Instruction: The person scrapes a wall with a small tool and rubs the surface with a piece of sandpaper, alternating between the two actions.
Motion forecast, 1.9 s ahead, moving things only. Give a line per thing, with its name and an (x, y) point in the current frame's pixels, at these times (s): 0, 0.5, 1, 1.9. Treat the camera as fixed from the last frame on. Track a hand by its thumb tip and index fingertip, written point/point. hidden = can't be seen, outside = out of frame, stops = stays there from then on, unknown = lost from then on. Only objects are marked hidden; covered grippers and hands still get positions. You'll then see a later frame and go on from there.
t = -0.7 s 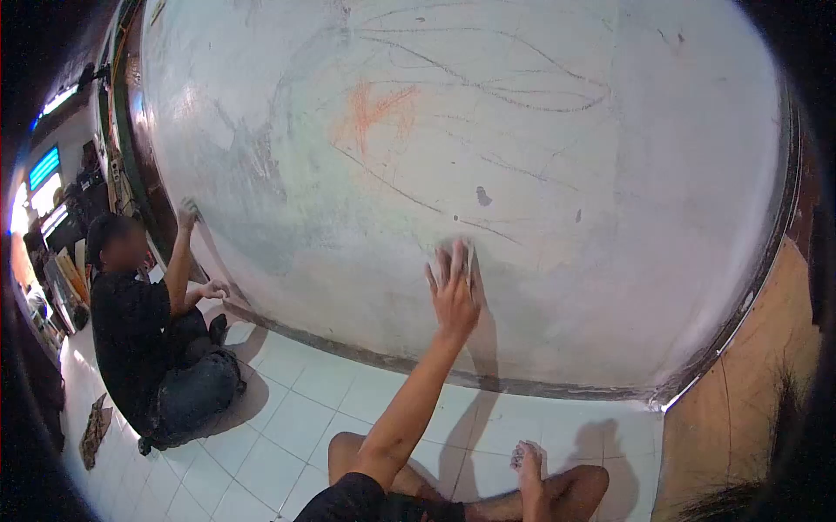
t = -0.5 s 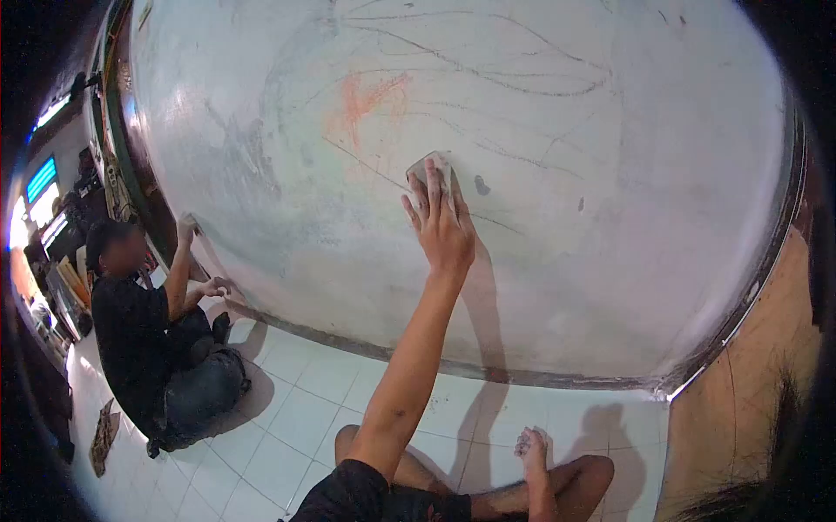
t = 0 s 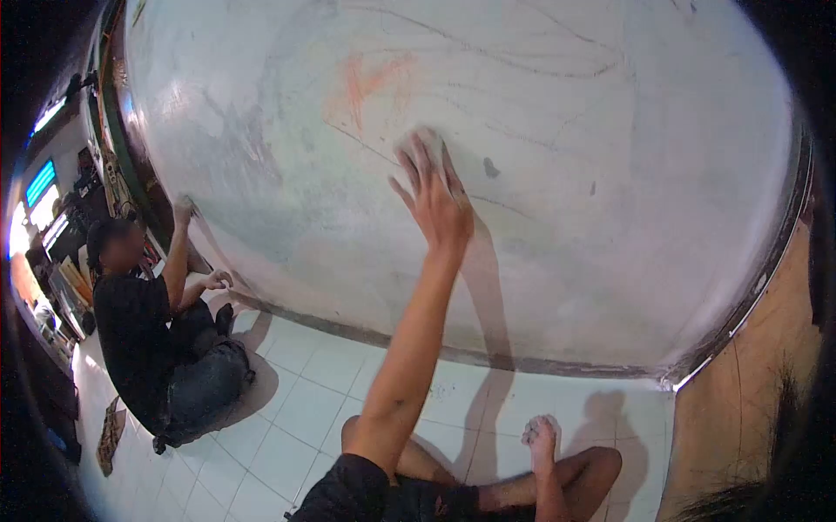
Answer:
dusty grey piece of sandpaper: (421, 150) (450, 214) (488, 325) (466, 392)
left hand: (457, 176)/(440, 146) (469, 245)/(467, 212) (487, 347)/(490, 321) (448, 392)/(465, 386)
right hand: (538, 420)/(537, 423) (531, 422)/(528, 428) (526, 423)/(521, 429) (495, 421)/(495, 417)

